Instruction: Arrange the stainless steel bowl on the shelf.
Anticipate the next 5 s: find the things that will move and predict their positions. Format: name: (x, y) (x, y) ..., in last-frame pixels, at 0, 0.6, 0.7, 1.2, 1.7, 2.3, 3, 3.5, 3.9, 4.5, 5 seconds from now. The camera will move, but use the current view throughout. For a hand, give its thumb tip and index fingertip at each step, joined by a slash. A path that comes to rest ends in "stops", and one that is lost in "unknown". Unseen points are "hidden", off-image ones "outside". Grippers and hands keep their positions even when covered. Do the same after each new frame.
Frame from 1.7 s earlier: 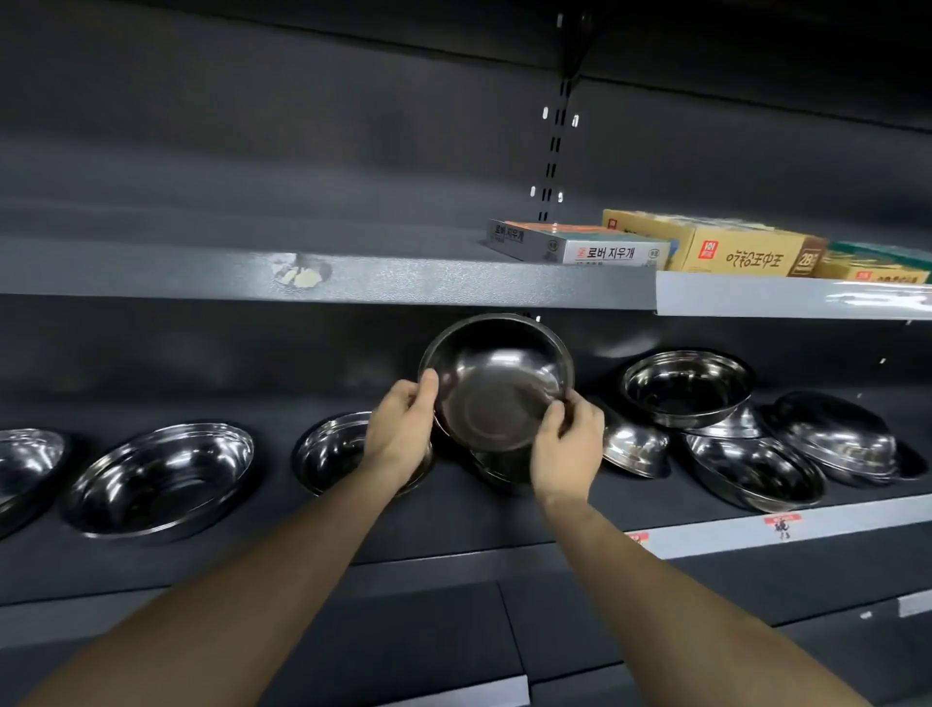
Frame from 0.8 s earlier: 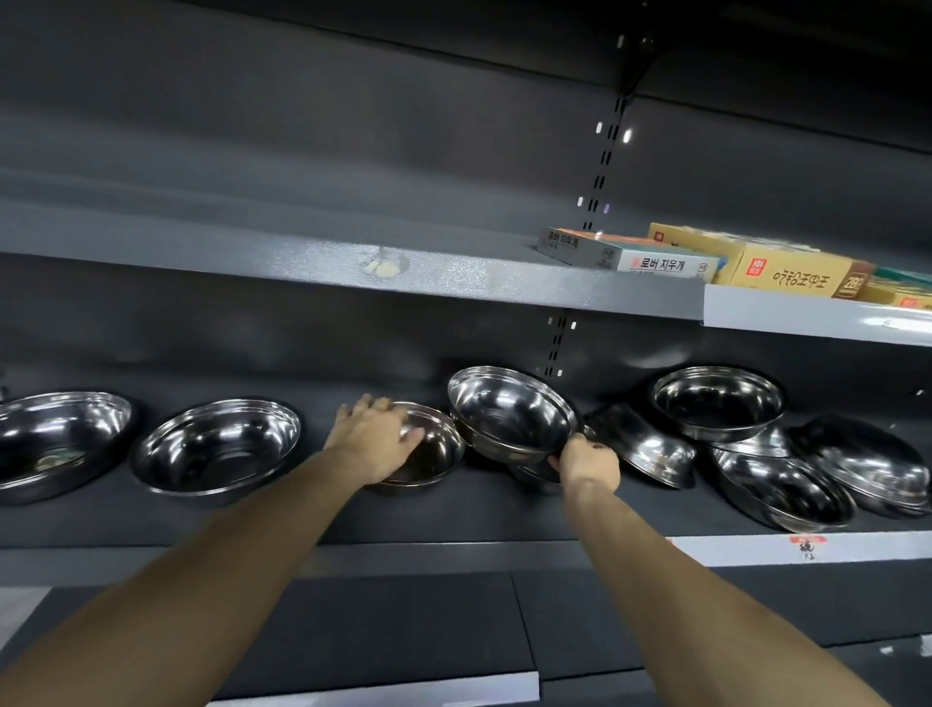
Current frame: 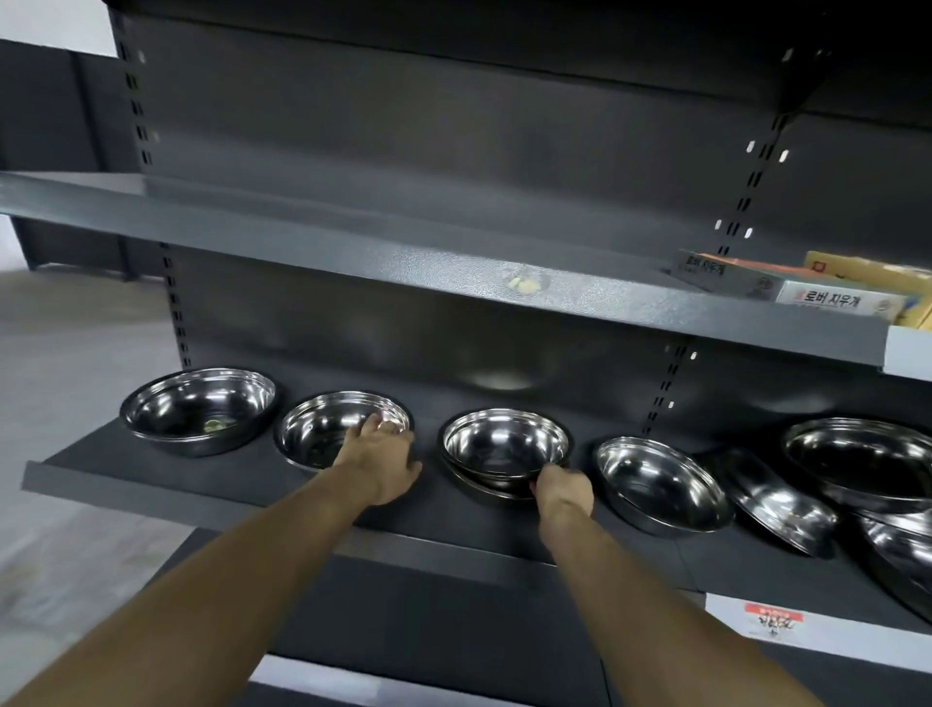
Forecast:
stainless steel bowl: (663, 485) (663, 485) (663, 485) (663, 485) (695, 486) (652, 458) (533, 427) (514, 448) (506, 456) stops
stainless steel bowl: (862, 462) (862, 462) (862, 462) (862, 462) (862, 462) (862, 462) (862, 462) (862, 462) (862, 462) (862, 462) (898, 491)
left hand: (420, 461)/(408, 434) (474, 474)/(471, 438) (498, 482)/(495, 445) (603, 514)/(594, 477) (624, 527)/(608, 486) (570, 482)/(555, 442) (479, 458)/(462, 421) (464, 468)/(449, 434) (515, 479)/(501, 444) (687, 519)/(661, 486) (785, 539)/(752, 502)
right hand: (550, 475)/(539, 481) (589, 508)/(591, 505) (614, 525)/(615, 525) (696, 546)/(686, 556) (702, 524)/(691, 535) (683, 487)/(671, 501) (576, 448)/(571, 461) (557, 456)/(551, 484) (587, 482)/(584, 510) (799, 526)/(779, 545) (906, 516)/(880, 534)

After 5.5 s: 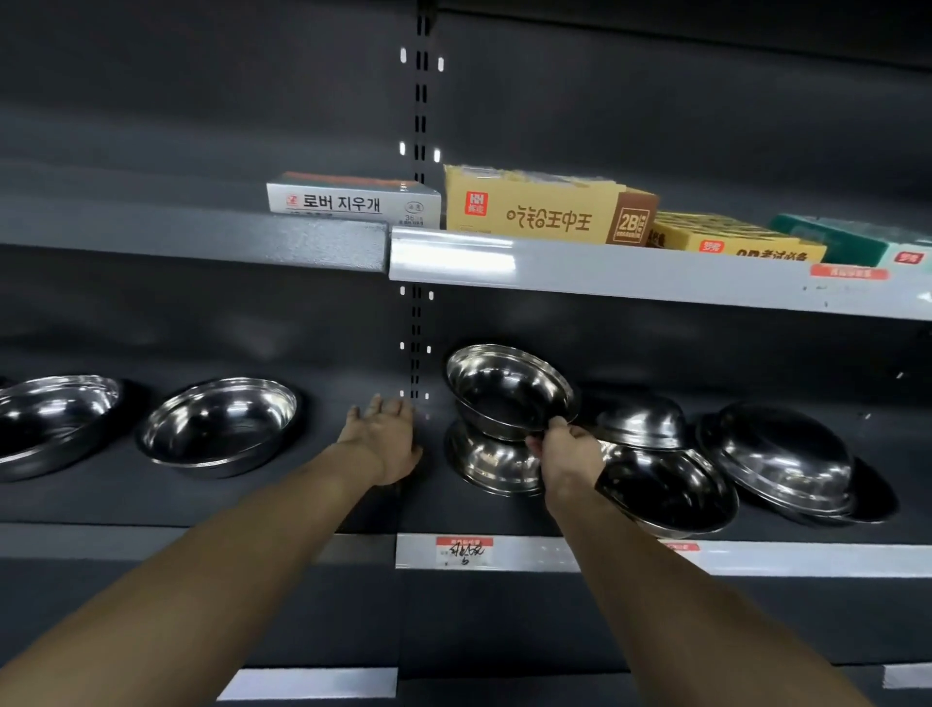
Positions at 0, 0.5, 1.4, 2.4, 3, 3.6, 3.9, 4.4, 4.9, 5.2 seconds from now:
stainless steel bowl: (510, 391) (386, 418) (359, 434) (359, 434) (359, 434) (359, 434) (359, 434) (359, 434) (359, 434) hidden
stainless steel bowl: (495, 458) (495, 458) (495, 458) (497, 435) (503, 403) (508, 415) (498, 401) (381, 408) (391, 423) (390, 429)
left hand: (420, 444)/(406, 395) (318, 453)/(300, 401) (459, 425)/(451, 392) (476, 397)/(460, 401) (435, 335)/(458, 371) (451, 401)/(440, 409) (393, 405)/(376, 397) (290, 430)/(268, 414) (291, 437)/(273, 415) (334, 427)/(321, 419)
right hand: (554, 425)/(542, 435) (444, 439)/(435, 446) (535, 457)/(530, 465) (514, 426)/(525, 449) (560, 435)/(575, 404) (566, 446)/(550, 450) (547, 435)/(531, 434) (431, 427)/(416, 434) (436, 446)/(426, 450) (441, 446)/(454, 451)

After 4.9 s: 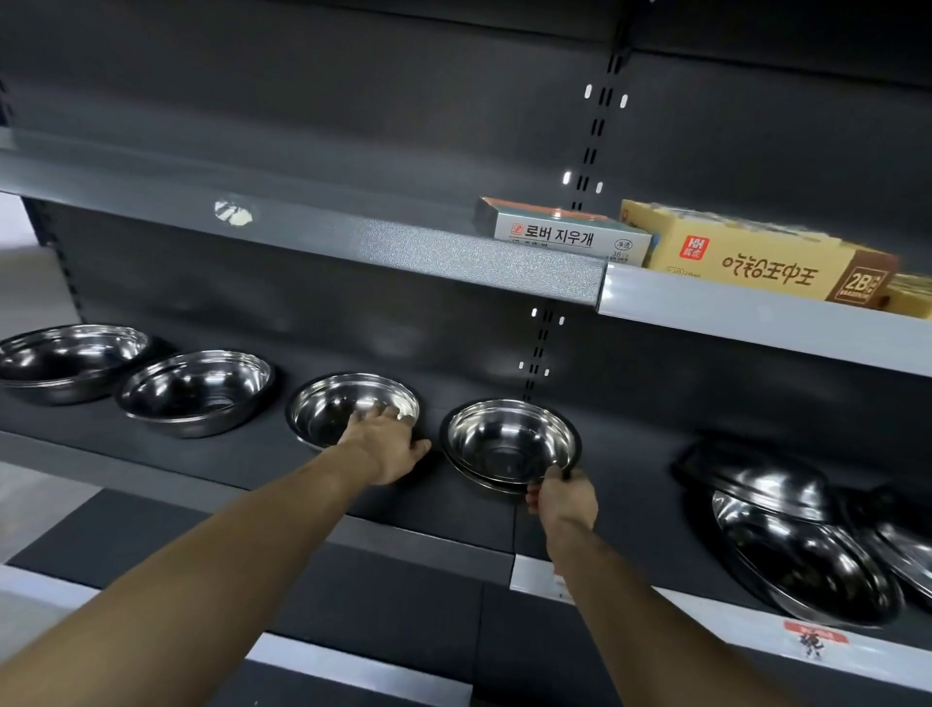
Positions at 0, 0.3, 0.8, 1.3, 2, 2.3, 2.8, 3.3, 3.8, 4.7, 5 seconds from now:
stainless steel bowl: (760, 480) (760, 480) (760, 480) (760, 480) (770, 477) (772, 478) (775, 469) (742, 456) (745, 465) (787, 484) (698, 452)
left hand: (426, 441)/(406, 417) (467, 438)/(449, 428) (576, 476)/(557, 460) (686, 502)/(657, 474) (737, 462)/(707, 462) (746, 444)/(693, 447) (751, 433)/(695, 435) (711, 436)/(659, 431) (689, 418)/(649, 413) (652, 471)/(626, 437) (583, 467)/(558, 429)
right hand: (558, 473)/(546, 475) (564, 474)/(572, 481) (677, 514)/(689, 519) (822, 525)/(826, 531) (828, 486)/(814, 505) (827, 479)/(818, 510) (836, 474)/(818, 481) (794, 485)/(805, 456) (873, 474)/(803, 469) (861, 542)/(833, 542) (757, 494)/(740, 500)

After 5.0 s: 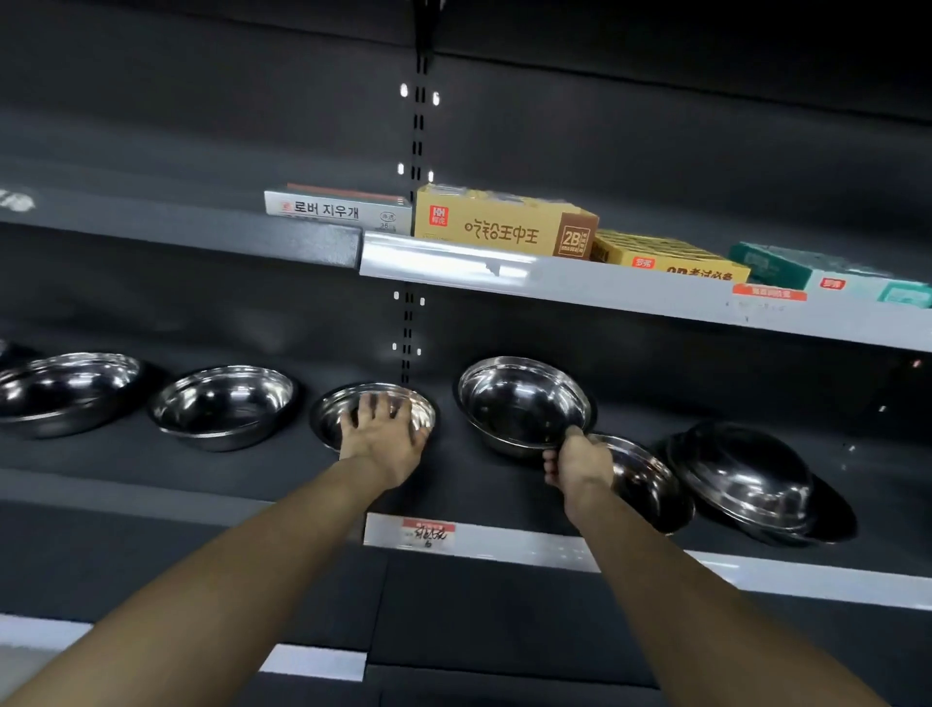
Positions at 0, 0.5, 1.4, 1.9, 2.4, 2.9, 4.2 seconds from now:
stainless steel bowl: (524, 405) (390, 397) (375, 421) stops
stainless steel bowl: (641, 484) (641, 484) (641, 484) (616, 483) (616, 482) (538, 447) (528, 451)
stainless steel bowl: (744, 475) (744, 475) (744, 475) (744, 475) (744, 475) (744, 475) (691, 473)
left hand: (419, 426)/(406, 396) (292, 434)/(278, 396) (437, 438)/(424, 402) (540, 465)/(523, 434) (532, 472)/(516, 439) (482, 459)/(467, 429) (574, 483)/(561, 458)
right hand: (568, 435)/(554, 442) (428, 410)/(420, 420) (525, 440)/(517, 438) (663, 494)/(667, 508) (658, 522)/(644, 532) (586, 471)/(570, 492) (671, 494)/(674, 505)

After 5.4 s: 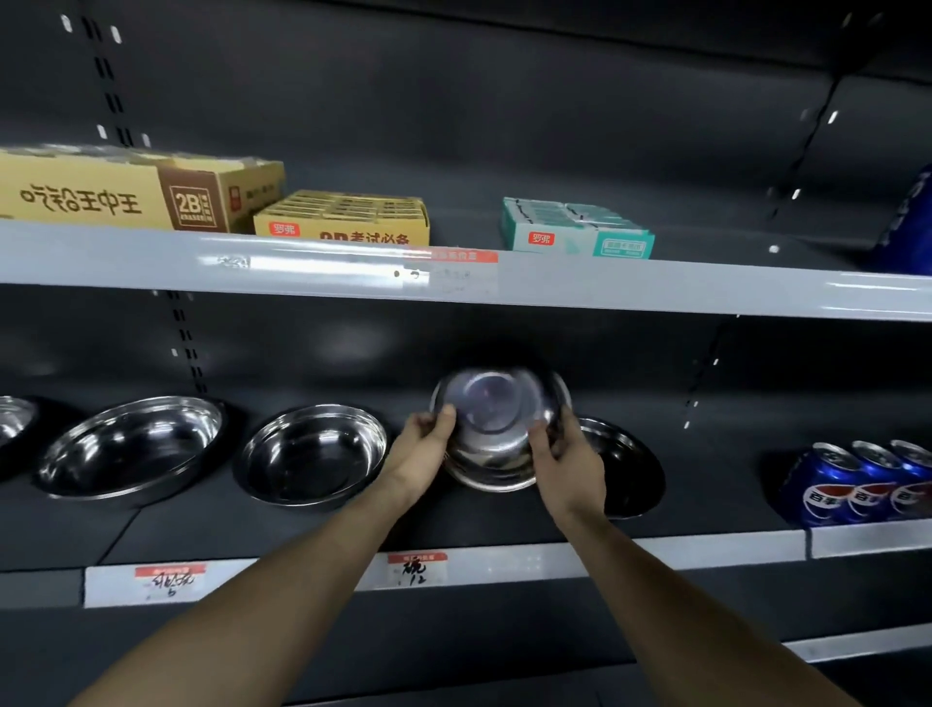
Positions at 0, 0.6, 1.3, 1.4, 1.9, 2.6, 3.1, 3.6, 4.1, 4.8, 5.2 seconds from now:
stainless steel bowl: (499, 421) (463, 430) (414, 417) (377, 415) (300, 445) (305, 457) (305, 457) (305, 457) (305, 457) (305, 457) hidden
stainless steel bowl with green sticker: (619, 466) (619, 466) (619, 466) (619, 466) (619, 466) (619, 466) (589, 467) (586, 465) (482, 404) (306, 443) (312, 450)
left hand: (452, 403)/(446, 422) (412, 415)/(394, 398) (301, 441)/(287, 413) (272, 449)/(259, 417) (164, 492)/(152, 449) (348, 460)/(342, 424) (478, 484)/(472, 445) (472, 487)/(468, 446) (388, 455)/(379, 420) (187, 497)/(176, 457) (205, 511)/(199, 470)
right hand: (537, 420)/(554, 404) (552, 422)/(522, 449) (486, 434)/(472, 448) (451, 429)/(436, 443) (359, 446)/(354, 460) (469, 438)/(481, 451) (625, 479)/(661, 469) (630, 506)/(628, 506) (531, 429)/(524, 433) (346, 449)/(348, 462) (348, 462)/(371, 482)

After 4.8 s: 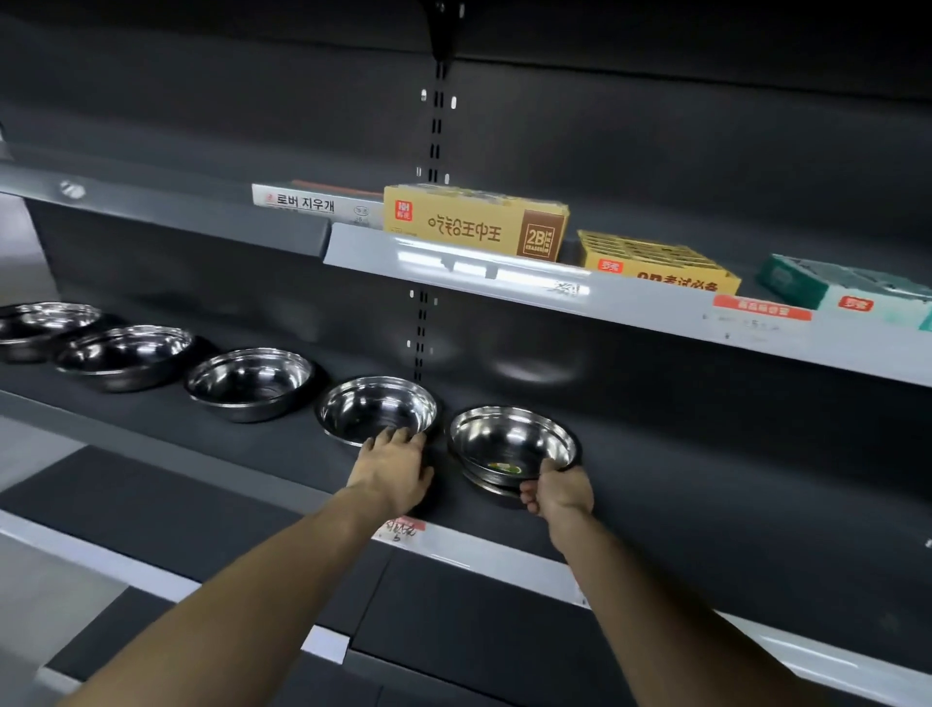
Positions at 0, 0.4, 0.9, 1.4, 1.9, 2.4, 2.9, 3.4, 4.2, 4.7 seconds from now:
stainless steel bowl: (377, 410) (377, 410) (377, 410) (377, 410) (377, 410) (377, 410) (377, 413) (354, 435) (329, 434) (318, 434)
stainless steel bowl with green sticker: (511, 445) (512, 453) (514, 464) (514, 482) stops
left hand: (430, 464)/(420, 429) (437, 480)/(431, 445) (428, 498)/(423, 464) (425, 523)/(416, 493) (373, 537)/(363, 499) (304, 482)/(307, 448) (285, 449)/(296, 416) (275, 468)/(282, 429) (213, 479)/(221, 438) (137, 437)/(150, 400)
right hand: (548, 460)/(543, 472) (548, 473)/(560, 497) (537, 506)/(556, 498) (548, 529)/(556, 515) (482, 521)/(478, 537) (373, 467)/(404, 465) (363, 441)/(408, 441) (348, 468)/(395, 459) (290, 454)/(290, 474) (209, 412)/(240, 423)

